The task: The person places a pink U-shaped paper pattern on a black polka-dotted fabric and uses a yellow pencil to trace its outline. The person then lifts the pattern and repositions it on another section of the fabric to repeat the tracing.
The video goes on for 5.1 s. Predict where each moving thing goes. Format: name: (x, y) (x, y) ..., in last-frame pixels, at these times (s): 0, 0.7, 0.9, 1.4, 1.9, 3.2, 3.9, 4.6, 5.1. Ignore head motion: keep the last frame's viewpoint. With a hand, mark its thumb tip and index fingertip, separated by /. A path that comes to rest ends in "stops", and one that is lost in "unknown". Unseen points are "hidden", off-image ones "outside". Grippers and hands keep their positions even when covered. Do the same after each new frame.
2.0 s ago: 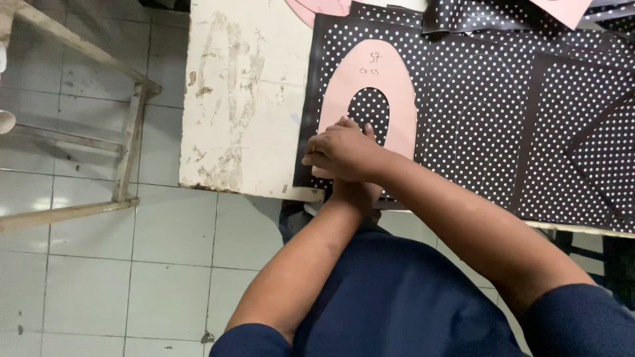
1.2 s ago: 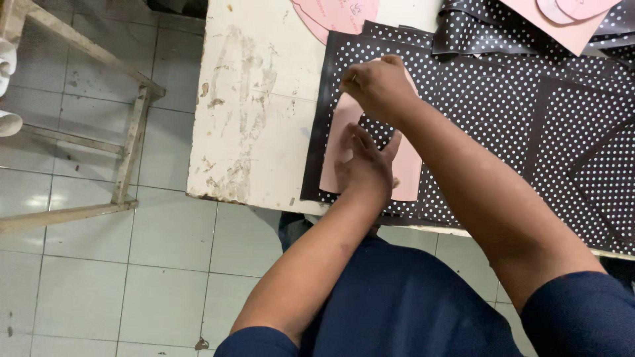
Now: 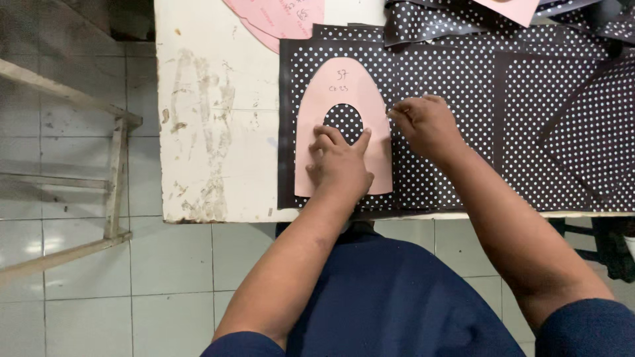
pink U-shaped paper pattern marked 37: (342, 95) (342, 95) (342, 95) (342, 95) (342, 95) (342, 95) (342, 95) (342, 95) (344, 117)
yellow pencil: (393, 110) (397, 207) (388, 211) (364, 211) (365, 186) (334, 176) (341, 213) (312, 216) (401, 171)
left hand: (370, 178)/(368, 129) (372, 197)/(366, 143) (372, 197)/(364, 143) (361, 196)/(367, 150) (345, 187)/(363, 159) (322, 195)/(321, 150) (325, 200)/(324, 152) (321, 197)/(325, 157) (325, 196)/(326, 167)
right hand: (388, 111)/(391, 112) (399, 211)/(400, 208) (388, 217)/(388, 212) (368, 219)/(365, 215) (367, 187)/(369, 186) (334, 182)/(338, 181) (341, 221)/(342, 217) (320, 228)/(315, 223) (389, 177)/(392, 166)

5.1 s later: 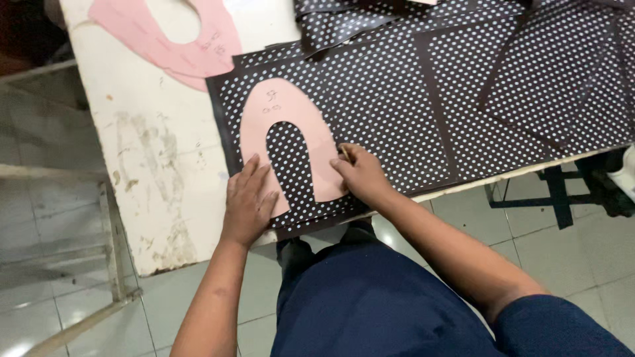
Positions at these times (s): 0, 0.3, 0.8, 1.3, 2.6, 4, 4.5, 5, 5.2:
pink U-shaped paper pattern marked 37: (280, 114) (298, 107) (461, 63) (479, 55) (558, 36) (508, 80) (506, 80) (501, 65) (497, 81)
yellow pencil: (345, 153) (352, 150) (493, 119) (511, 110) (586, 99) hidden hidden (531, 104) hidden
black polka-dotted fabric sheet: (464, 97) (464, 97) (441, 116) (443, 109) (457, 105) stops
left hand: (274, 195)/(267, 167) (276, 185)/(263, 165) (245, 178)/(213, 178) (235, 157)/(219, 152) (310, 162)/(289, 155) (443, 159)/(433, 154) (460, 152)/(452, 145) (457, 141)/(446, 140) (445, 156)/(426, 144)
right hand: (333, 161)/(337, 150) (342, 160)/(346, 160) (480, 127)/(488, 114) (496, 118)/(509, 105) (566, 97)/(574, 101) (532, 110)/(522, 109) (518, 128)/(512, 128) (523, 109)/(518, 103) (523, 128)/(519, 131)

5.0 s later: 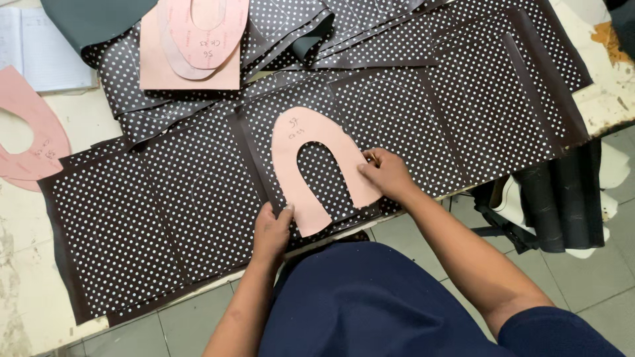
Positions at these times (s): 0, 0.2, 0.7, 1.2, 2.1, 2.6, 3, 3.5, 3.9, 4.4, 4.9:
pink U-shaped paper pattern marked 37: (309, 135) (314, 147) (360, 50) (356, 85) (303, 135) stops
yellow pencil: (370, 159) hidden hidden hidden hidden (367, 177) hidden hidden hidden hidden hidden
left hand: (291, 205)/(291, 201) (282, 219)/(272, 207) (282, 222)/(278, 213) (285, 224)/(273, 218) (279, 216)/(271, 190) stops
right hand: (360, 166)/(363, 157) (363, 183)/(368, 184) (417, 120)/(412, 121) (404, 142)/(403, 148) (369, 178)/(366, 167) (366, 186)/(361, 172) (365, 188)/(361, 172) (365, 189)/(361, 168) (369, 185)/(363, 165) (371, 184)/(362, 166) (368, 188)/(362, 168)

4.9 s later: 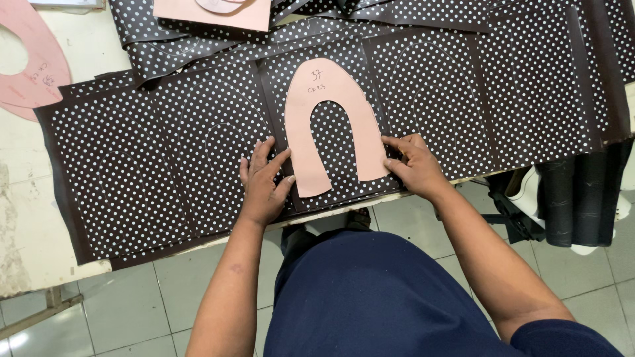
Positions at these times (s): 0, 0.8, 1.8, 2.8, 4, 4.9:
pink U-shaped paper pattern marked 37: (326, 92) (325, 93) (326, 93) (326, 95) (327, 104) (331, 107)
left hand: (293, 180)/(289, 153) (295, 183)/(288, 153) (296, 184)/(289, 154) (295, 185)/(288, 156) (368, 182)/(347, 136) (357, 174)/(346, 147)
right hand: (387, 163)/(384, 141) (386, 165)/(383, 141) (382, 173)/(384, 141) (382, 176)/(383, 144) (384, 183)/(384, 152) (299, 210)/(301, 202)

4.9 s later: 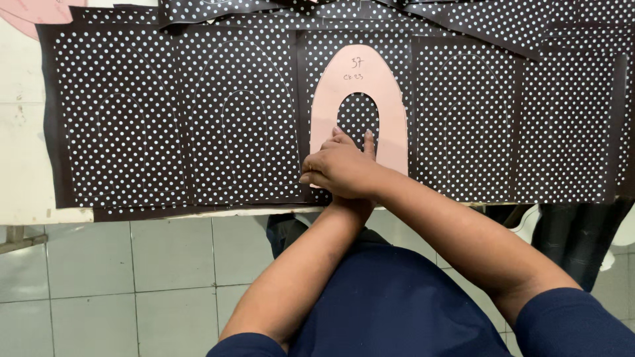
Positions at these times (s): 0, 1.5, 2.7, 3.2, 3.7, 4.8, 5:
yellow pencil: (312, 171) (414, 122) (411, 117) stops
left hand: (369, 159)/(363, 129) (332, 138)/(310, 119) (329, 139)/(309, 104) stops
right hand: (305, 182)/(308, 175) (393, 129)/(406, 118) stops

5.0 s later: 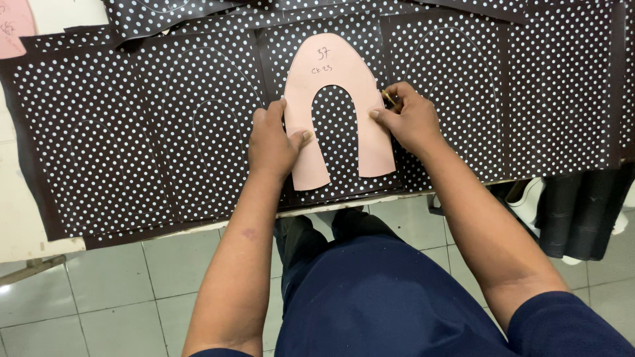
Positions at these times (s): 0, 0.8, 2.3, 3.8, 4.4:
pink U-shaped paper pattern marked 37: (330, 76) (330, 69) (321, 67) stops
yellow pencil: (389, 98) (396, 95) (282, 55) (398, 144) (406, 159)
left hand: (306, 136)/(281, 103) (369, 143)/(303, 113) (370, 137)/(344, 87) (376, 152)/(349, 77) (382, 151)/(356, 78)
right hand: (372, 113)/(387, 99) (390, 106)/(385, 99) (272, 53)/(280, 53) (401, 146)/(402, 144) (408, 162)/(411, 157)

